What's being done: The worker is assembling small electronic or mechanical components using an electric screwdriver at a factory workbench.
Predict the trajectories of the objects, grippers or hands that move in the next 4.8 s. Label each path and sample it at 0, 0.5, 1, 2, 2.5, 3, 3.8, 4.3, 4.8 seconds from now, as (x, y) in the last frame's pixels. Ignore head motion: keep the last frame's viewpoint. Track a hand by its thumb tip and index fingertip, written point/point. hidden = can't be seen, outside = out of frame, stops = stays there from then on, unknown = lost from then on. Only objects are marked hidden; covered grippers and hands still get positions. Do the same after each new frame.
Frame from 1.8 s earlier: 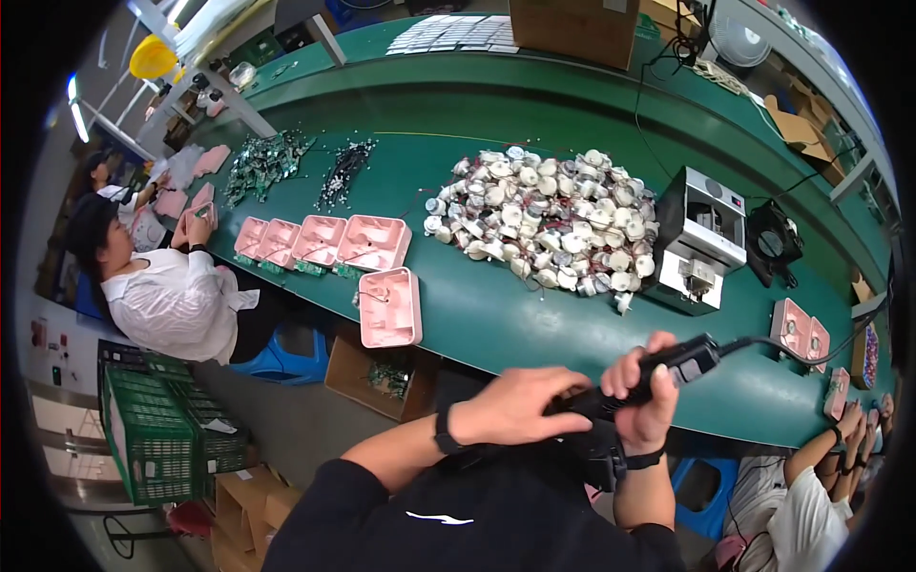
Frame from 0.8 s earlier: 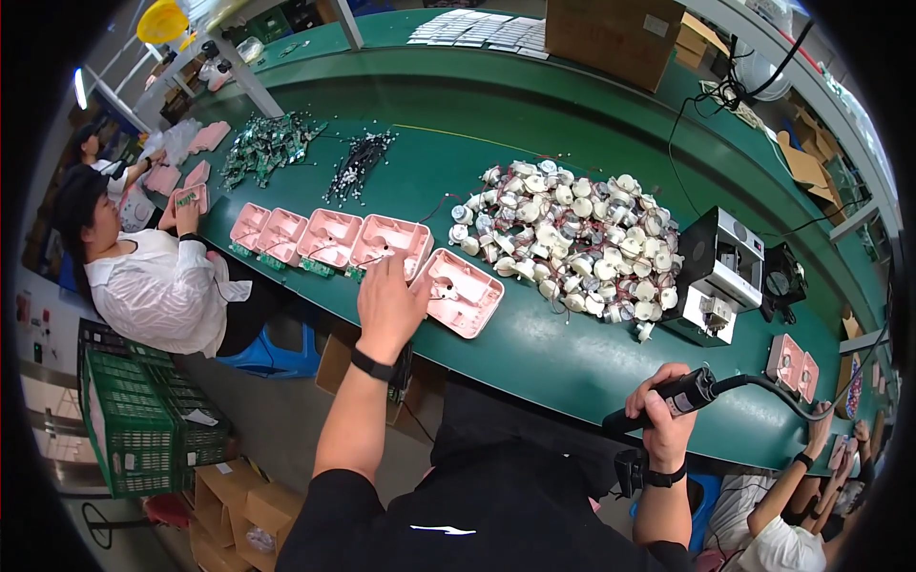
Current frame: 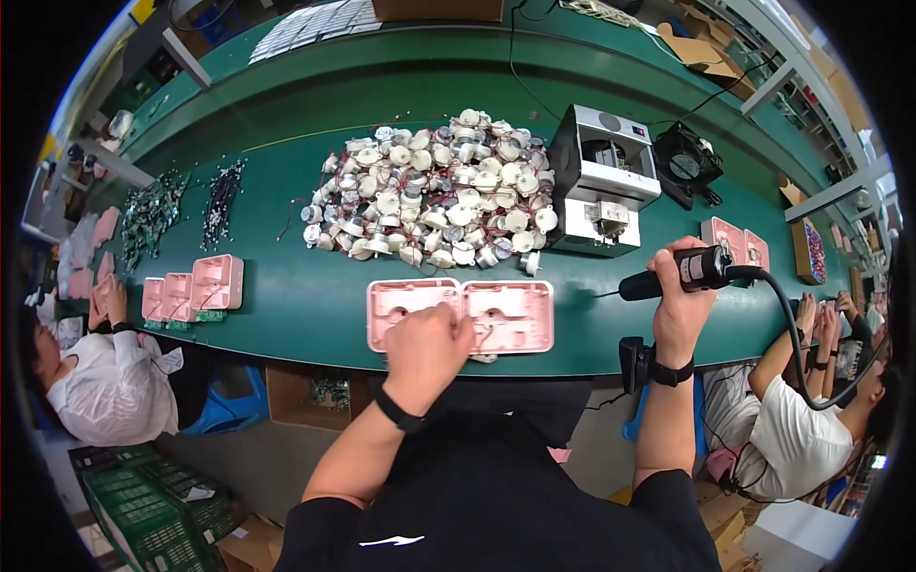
black electric screwdriver: (676, 273) (674, 268) (685, 263) (731, 256) (706, 219) (716, 325) (706, 351) (687, 343) (628, 309)
pink plastic housing: (508, 316) (541, 307) stops
pink plastic housing: (415, 313) (455, 303) (452, 311) stops
small white and silver motor: hidden hidden (534, 240) (507, 198) (475, 242) (505, 310) (535, 317) (534, 308) (531, 308)
left hand: (463, 322)/(448, 330) (501, 315)/(481, 318) (529, 259)/(537, 258) (504, 217)/(526, 187) (462, 237)/(491, 211) (513, 326)/(524, 293) (539, 332)/(537, 308) (523, 335)/(527, 303) (526, 355)/(532, 318)
right hand: (658, 254)/(674, 244) (653, 249)/(664, 246) (668, 242)/(672, 245) (727, 228)/(733, 223) (696, 183)/(697, 184) (723, 308)/(719, 291) (698, 344)/(701, 320) (669, 339)/(675, 310) (588, 296)/(611, 276)

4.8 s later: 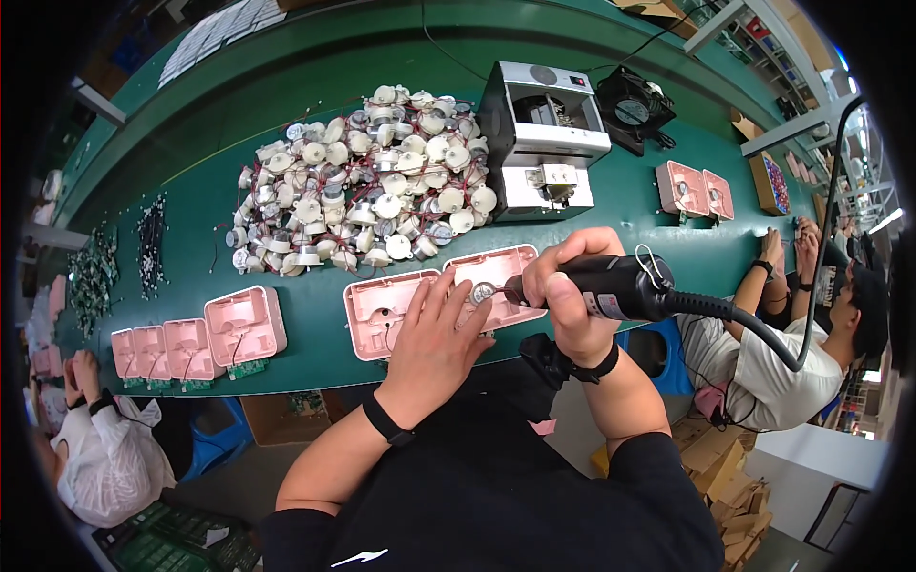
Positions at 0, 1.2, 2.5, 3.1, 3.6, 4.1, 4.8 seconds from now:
black electric screwdriver: (590, 287) (655, 186) (536, 302) (574, 306) (661, 268) (659, 140) (691, 298)
pink plastic housing: (392, 313) (392, 313) (392, 313) (413, 309) (491, 274) stops
small white and silver motor: hidden hidden hidden hidden hidden (301, 252) (360, 303)
left hand: (487, 341)/(486, 302) (448, 338)/(434, 271) (456, 342)/(458, 284) (384, 331)/(367, 319) (393, 282)/(380, 256) (317, 263)/(295, 241) (348, 310)/(351, 285)
right hand: (541, 280)/(565, 252) (636, 147)/(640, 140) (479, 310)/(500, 272) (519, 321)/(538, 279) (650, 253)/(654, 230) (639, 106)/(642, 102) (701, 292)/(695, 247)

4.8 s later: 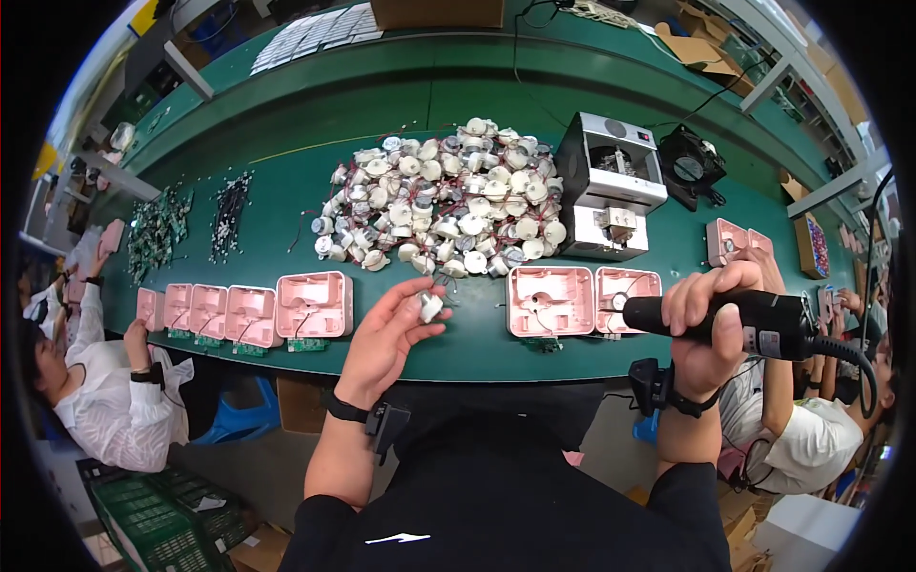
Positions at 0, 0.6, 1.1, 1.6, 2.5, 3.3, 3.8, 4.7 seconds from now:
black electric screwdriver: (719, 319) (709, 345) (715, 345) (677, 314) (623, 277) (672, 276) (590, 287) (425, 304)
small white and silver motor: (429, 306) (513, 310) (533, 309) (532, 300) (536, 302) stops
left hand: (423, 307)/(428, 287) (525, 323)/(524, 284) (544, 321)/(550, 279) (541, 310)/(545, 283) (538, 313)/(542, 286) (529, 330)/(506, 278) (533, 331)/(512, 277) (470, 359)/(457, 330)
right hand: (726, 312)/(724, 279) (682, 345)/(689, 312) (692, 343)/(698, 315) (646, 302)/(661, 280) (594, 265)/(607, 253) (664, 255)/(666, 239) (558, 278)/(576, 254) (423, 326)/(444, 288)

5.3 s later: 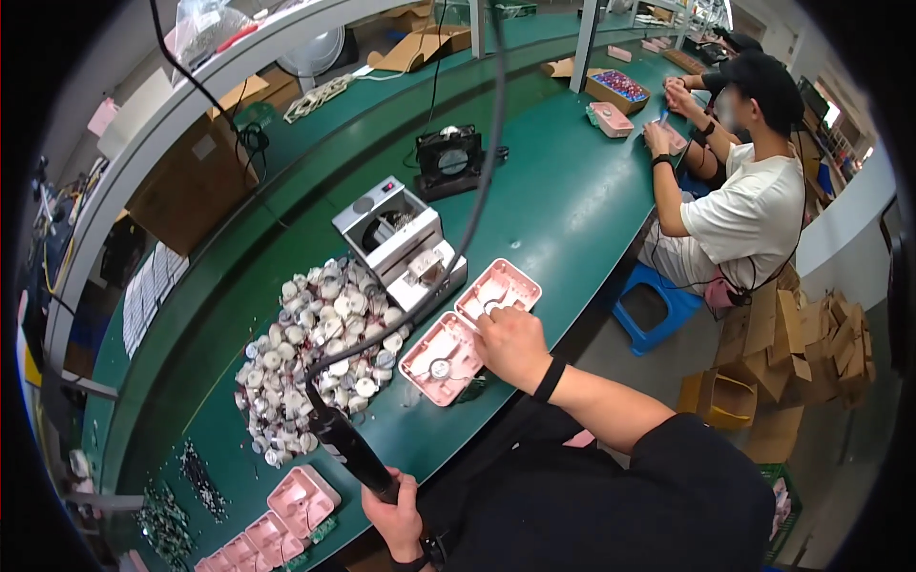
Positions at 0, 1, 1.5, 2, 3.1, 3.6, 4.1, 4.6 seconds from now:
black electric screwdriver: (352, 450) (429, 437) (447, 402) (478, 351) (514, 268) (517, 267) (495, 225) (460, 187)
pink plastic housing: (498, 296) (572, 136) (565, 140) stops
pink plastic housing: (444, 359) (546, 154) (537, 160) stops
pink plastic housing: (303, 500) (303, 500) (295, 504) (338, 482) (436, 382) stops
pink plastic housing: (273, 538) (273, 538) (273, 538) (295, 517) (381, 437) stops
small white and silver motor: hidden hidden hidden hidden (283, 393) (299, 414) (323, 424) (340, 438)
left hand: (406, 476)/(392, 474) (447, 475)/(428, 471) (311, 505)/(297, 511) (328, 505)/(325, 512) (308, 403)/(288, 392) (291, 423)/(294, 402) (298, 427)/(321, 411) (321, 439)/(340, 420)
right hand: (480, 336)/(488, 329) (539, 164)/(538, 163) (431, 417)/(424, 393) (455, 366)/(454, 340) (493, 263)/(497, 249) (490, 269)/(498, 252) (463, 223)/(469, 209) (423, 179)/(428, 174)

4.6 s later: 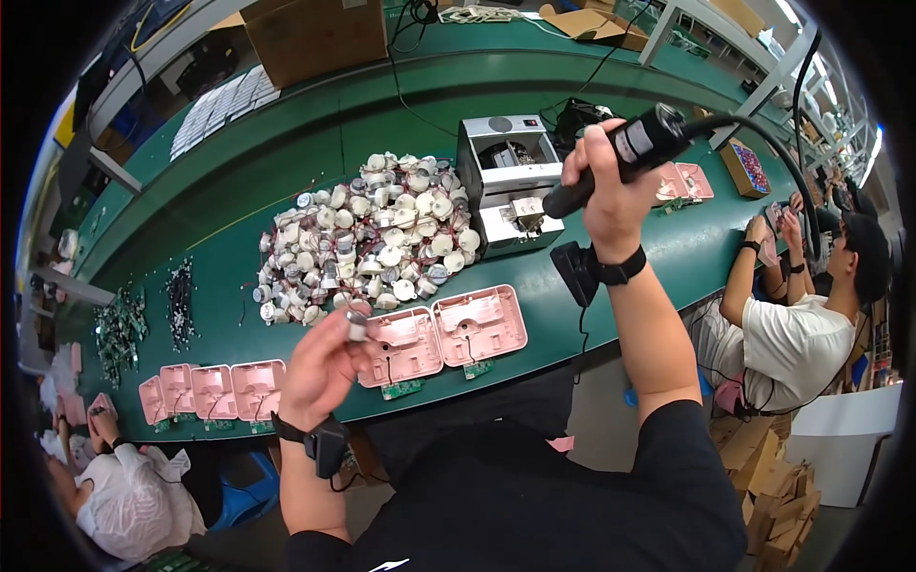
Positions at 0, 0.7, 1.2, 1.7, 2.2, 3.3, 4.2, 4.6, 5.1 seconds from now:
black electric screwdriver: (617, 162) (648, 242) (651, 273) (650, 292) (561, 280) (606, 185) (523, 291) (508, 292) (551, 307)
small white and silver motor: (356, 326) (481, 348) (471, 325) (478, 330) (468, 318) (465, 316) (450, 322) stops
left hand: (337, 318)/(366, 308) (476, 348)/(488, 335) (457, 338)/(457, 314) (460, 342)/(467, 321) (464, 333)/(468, 308) (475, 328)/(474, 304) (467, 375)/(450, 300) (469, 360)/(453, 296) (484, 360)/(463, 301)
right hand: (591, 133)/(595, 133) (637, 217)/(634, 202) (634, 256)/(634, 232) (631, 286)/(633, 253) (515, 284)/(530, 252) (578, 166)/(583, 153) (476, 302)/(490, 265) (461, 304)/(477, 270) (510, 313)/(523, 275)

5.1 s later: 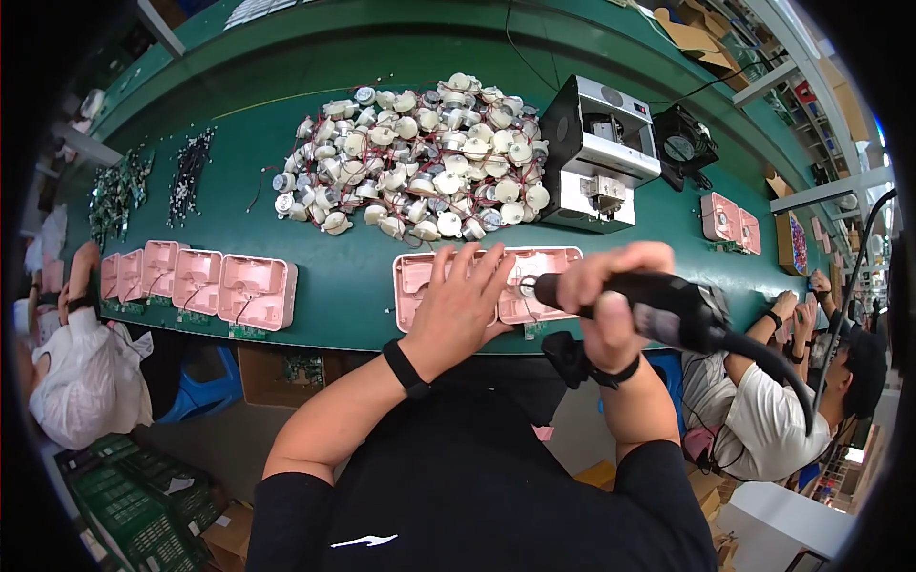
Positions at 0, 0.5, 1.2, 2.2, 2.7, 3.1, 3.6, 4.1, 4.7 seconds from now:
black electric screwdriver: (633, 303) (720, 357) (751, 287) (756, 316) (709, 349) (608, 284) (575, 259) (720, 195) (658, 300)
pink plastic housing: (541, 285) (589, 279) stops
pink plastic housing: (444, 290) (504, 279) stops
small white and silver motor: (528, 286) (588, 282) (582, 278) (582, 278) (582, 278) (582, 278) (582, 278) (582, 278) hidden
small white and silver motor: hidden hidden (418, 164) (469, 274) (488, 281) stops
left hand: (506, 326)/(509, 256) (552, 302)/(554, 243) (425, 170)/(419, 158) (469, 282)/(475, 262) (483, 293)/(499, 270) (482, 291)/(498, 262) (484, 289)/(500, 263) (471, 297)/(461, 254) (483, 292)/(457, 235)
right hand: (591, 294)/(611, 257) (739, 368)/(740, 317) (762, 266)/(761, 245) (775, 301)/(771, 267) (691, 356)/(697, 301) (550, 274)/(579, 244) (525, 254)/(552, 227) (710, 161)/(711, 157) (642, 285)/(648, 247)

